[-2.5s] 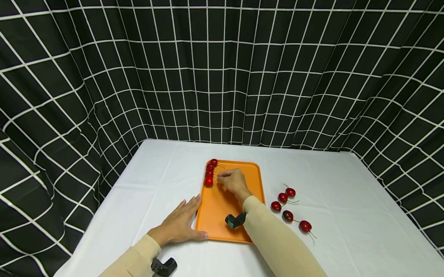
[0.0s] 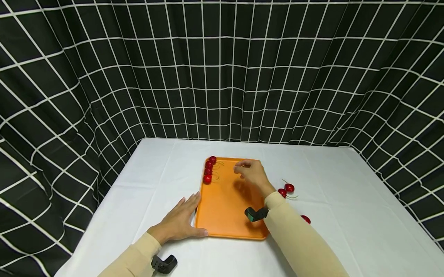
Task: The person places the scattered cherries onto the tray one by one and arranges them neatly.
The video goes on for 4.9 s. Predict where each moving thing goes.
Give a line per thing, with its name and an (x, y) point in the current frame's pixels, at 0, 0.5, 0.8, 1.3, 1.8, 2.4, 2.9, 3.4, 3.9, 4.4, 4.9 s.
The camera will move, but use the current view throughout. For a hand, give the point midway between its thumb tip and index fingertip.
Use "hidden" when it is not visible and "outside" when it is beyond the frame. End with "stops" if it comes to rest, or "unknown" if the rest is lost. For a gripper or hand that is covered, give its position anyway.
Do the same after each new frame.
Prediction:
red cherry: (282, 193) (282, 193) (282, 193) (282, 193) (282, 193) (281, 192) (271, 184) (240, 181) (214, 184) (206, 187) (205, 188)
right hand: (239, 168) (297, 160) (310, 179) (299, 193) (297, 197) (294, 196) (284, 187) (254, 183) (227, 185) (218, 187) (217, 187)

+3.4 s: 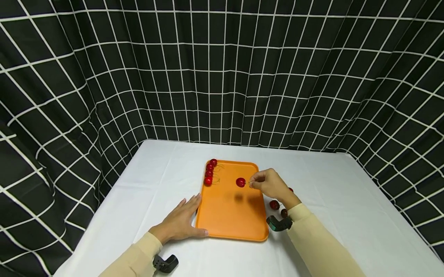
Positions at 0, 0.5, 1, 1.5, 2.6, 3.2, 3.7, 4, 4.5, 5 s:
red cherry: (241, 182) (215, 185) (208, 189) stops
right hand: (255, 185) (228, 186) (220, 189) (218, 188) (220, 189) (221, 188) (244, 177) (275, 167) (304, 165) (292, 179)

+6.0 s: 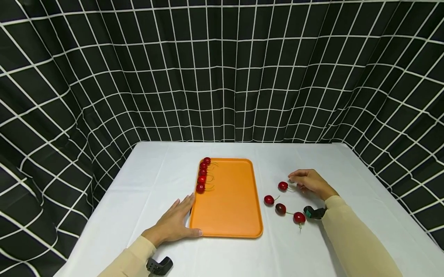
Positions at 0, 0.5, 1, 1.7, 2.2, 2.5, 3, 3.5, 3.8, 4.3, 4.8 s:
red cherry: (283, 186) (284, 185) (283, 185) (275, 169) (240, 162) (223, 166) (206, 183) (199, 193) (198, 195) stops
right hand: (294, 178) (295, 190) (296, 190) (288, 173) (254, 166) (238, 170) (219, 185) (212, 195) (212, 196) (211, 198) (213, 194)

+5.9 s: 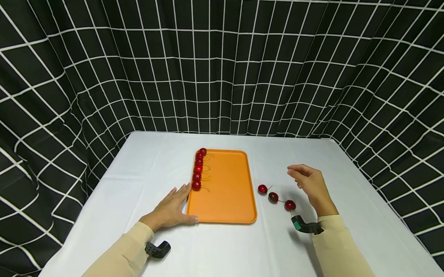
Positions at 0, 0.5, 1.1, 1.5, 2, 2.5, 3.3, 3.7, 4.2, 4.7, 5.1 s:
red cherry: (290, 205) (290, 205) (292, 204) (292, 204) (291, 202) (292, 179) (230, 166) (208, 175) (196, 189) (194, 195) (193, 194)
right hand: (291, 170) (300, 196) (301, 211) (303, 212) (303, 208) (301, 186) (242, 170) (220, 179) (208, 192) (206, 196) (205, 196)

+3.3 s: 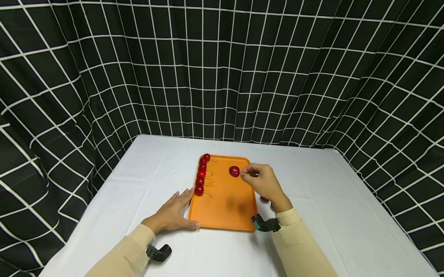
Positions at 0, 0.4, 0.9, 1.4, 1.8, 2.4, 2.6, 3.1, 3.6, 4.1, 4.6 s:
red cherry: (234, 171) (212, 179) (199, 193) (197, 199) stops
right hand: (246, 175) (223, 184) (212, 196) (209, 200) (208, 200) (208, 200) (208, 200) (208, 202) (211, 200) (245, 185) (289, 187)

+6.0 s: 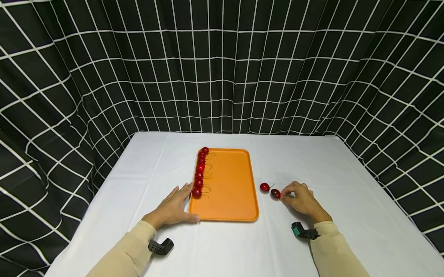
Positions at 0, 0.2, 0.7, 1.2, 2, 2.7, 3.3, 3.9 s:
dark red cherry: (275, 194) (276, 192) (267, 185) (246, 180) (204, 187) (196, 200) stops
right hand: (286, 198) (286, 197) (278, 190) (258, 183) (216, 191) (208, 201) (205, 203) (205, 203)

